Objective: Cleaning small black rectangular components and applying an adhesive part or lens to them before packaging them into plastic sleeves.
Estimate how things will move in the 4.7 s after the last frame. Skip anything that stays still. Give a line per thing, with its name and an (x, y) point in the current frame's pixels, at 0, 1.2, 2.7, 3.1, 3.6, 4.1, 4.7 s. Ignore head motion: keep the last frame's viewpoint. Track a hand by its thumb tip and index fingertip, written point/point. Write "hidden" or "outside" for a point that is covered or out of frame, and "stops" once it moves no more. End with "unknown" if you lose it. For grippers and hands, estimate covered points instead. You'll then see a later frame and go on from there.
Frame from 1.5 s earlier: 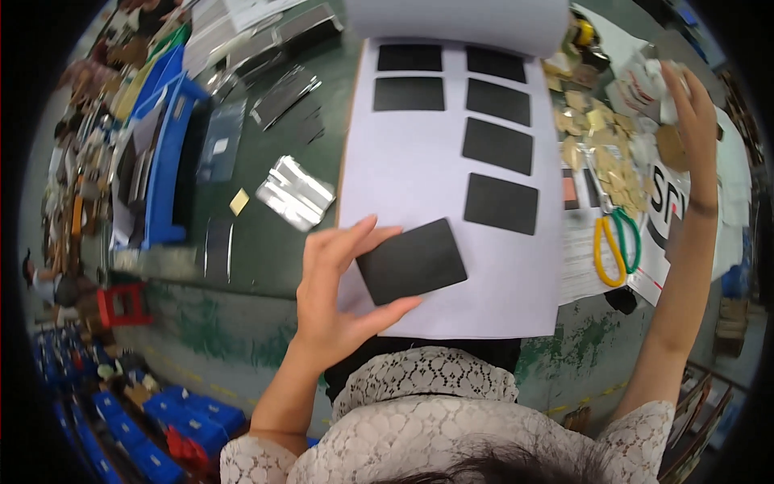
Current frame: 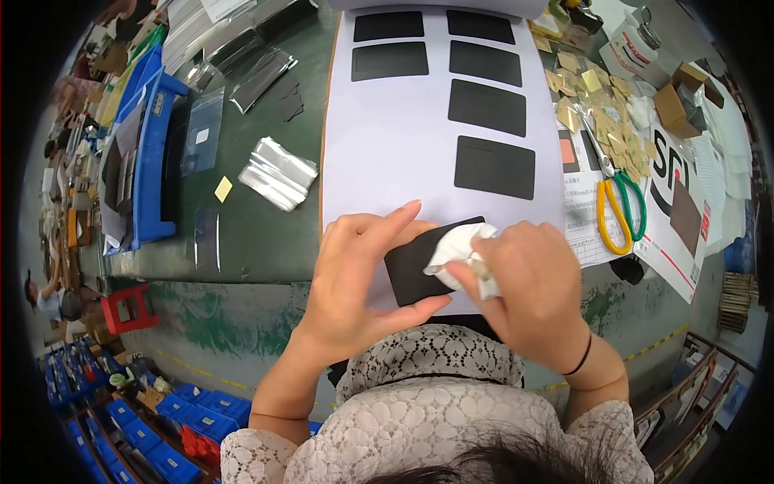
black rectangular card: (433, 261) (457, 270) (505, 226) (455, 257) (291, 76) (261, 78) (261, 78)
black rectangular card: (495, 167) (495, 167) (495, 167) (495, 167) (495, 167) (499, 154) (437, 232)
crumpled white wiping cloth: (464, 255) (598, 184) stops
clear plastic sleeve: hidden hidden (391, 234) (418, 267) (291, 76) (261, 78) (261, 78)
left hand: (434, 295)/(419, 200) (444, 296)/(443, 207) (389, 235)/(392, 236) (416, 266)/(415, 270) (298, 56)/(288, 60) (324, 132)/(317, 91) (453, 296)/(442, 159)
right hand: (457, 270)/(482, 256) (498, 299)/(495, 231) (524, 266)/(549, 198) (493, 283)/(472, 225) (512, 218)/(520, 160) (528, 177)/(533, 154) (495, 204)/(472, 227)

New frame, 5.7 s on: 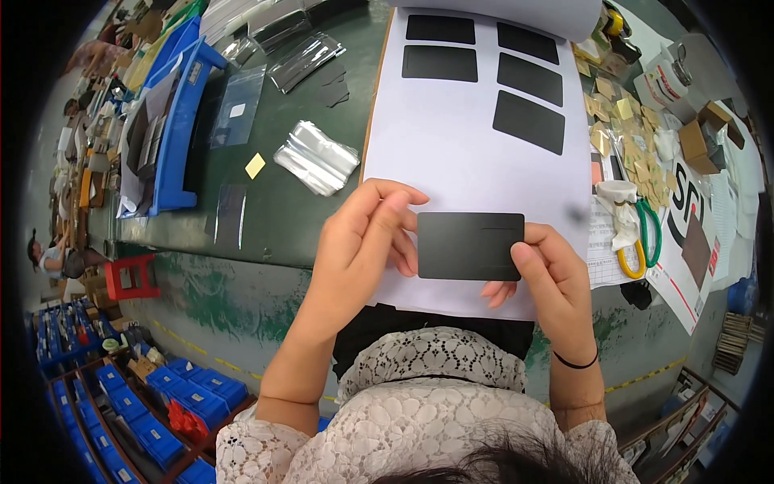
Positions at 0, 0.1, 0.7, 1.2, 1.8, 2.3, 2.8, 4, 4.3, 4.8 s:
small black adhesive square: hidden hidden hidden hidden (330, 96) (423, 176) (483, 274) (457, 229) (482, 249) (487, 255)
small tan backing paper: hidden hidden hidden hidden hidden hidden (489, 268) (672, 178) hidden hidden
left hand: (402, 199)/(417, 200) (431, 228)/(430, 212) (444, 261)/(455, 221) (315, 156)/(311, 155) (341, 101)/(325, 85) (410, 200)/(420, 155) (464, 287)/(483, 253) (456, 250)/(469, 188) (478, 280)/(475, 183) (475, 288)/(479, 186)
right hand: (518, 251)/(496, 242) (516, 250)/(496, 244) (518, 254)/(499, 239) (533, 235)/(543, 200) (527, 239)/(526, 219) (524, 247)/(526, 233) (498, 272)/(513, 258) (666, 186)/(674, 179) (596, 233)/(611, 209) (506, 281)/(517, 242)

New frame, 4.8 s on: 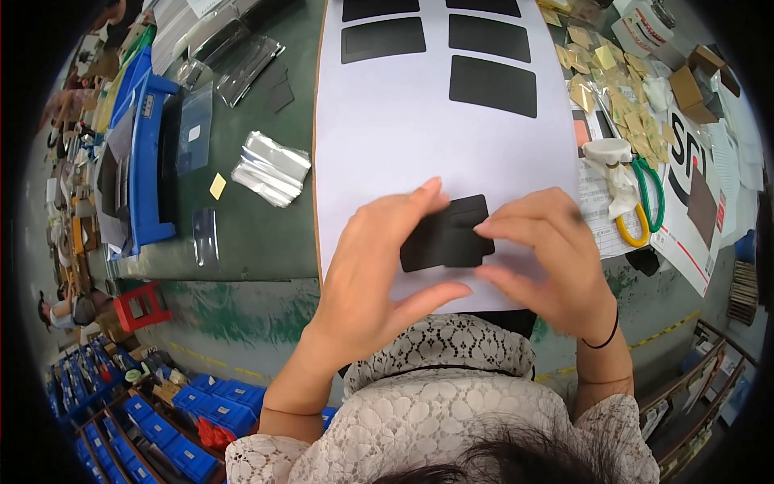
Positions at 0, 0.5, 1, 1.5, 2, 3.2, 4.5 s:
black rectangular card: (444, 232) (441, 231) (442, 233) (443, 233) (443, 235) (443, 246) (444, 213)
small black adhesive square: (462, 246) (467, 227) (466, 229) (468, 230) (467, 230) (464, 236) hidden
left hand: (455, 281)/(435, 172) (428, 265)/(414, 177) (427, 267)/(418, 181) (430, 269)/(420, 187) (426, 269)/(436, 222) (412, 265)/(443, 244) (290, 177)/(286, 175)
right hand: (489, 269)/(492, 229) (498, 249)/(498, 212) (495, 250)/(496, 216) (495, 250)/(495, 216) (495, 250)/(490, 212) (510, 259)/(487, 215) (473, 244)/(467, 180)

